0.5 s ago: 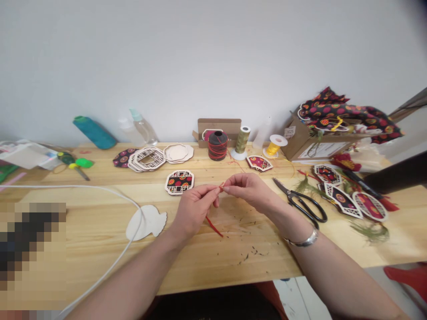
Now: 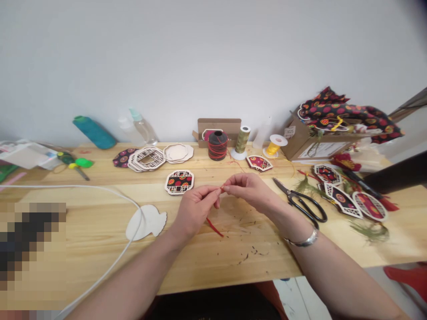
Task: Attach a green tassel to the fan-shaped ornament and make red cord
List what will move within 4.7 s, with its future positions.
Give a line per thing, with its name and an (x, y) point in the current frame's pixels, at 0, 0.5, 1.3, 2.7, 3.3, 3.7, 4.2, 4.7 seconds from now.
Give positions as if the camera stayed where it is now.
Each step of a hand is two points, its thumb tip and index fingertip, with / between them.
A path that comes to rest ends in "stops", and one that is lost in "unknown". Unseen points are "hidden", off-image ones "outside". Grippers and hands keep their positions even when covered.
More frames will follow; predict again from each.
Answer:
red cord: (211, 224) (212, 224) (210, 231) (209, 219) (209, 215) (209, 215) (212, 218) (206, 212)
thin orange thread: hidden hidden hidden (236, 169) (223, 184) (226, 178) (226, 188) (216, 157)
left hand: (220, 190)/(225, 195) (223, 191)/(227, 195) (227, 194)/(228, 198) (216, 183)/(218, 185) (220, 189)/(224, 188) (217, 186)/(220, 185) (220, 192)/(224, 192) (211, 188)/(213, 188)
right hand: (223, 188)/(225, 192) (224, 184)/(223, 188) (224, 189)/(224, 195) (263, 158)/(258, 160) (228, 182)/(225, 186) (235, 171)/(231, 173) (219, 192)/(209, 172) (209, 128)/(207, 125)

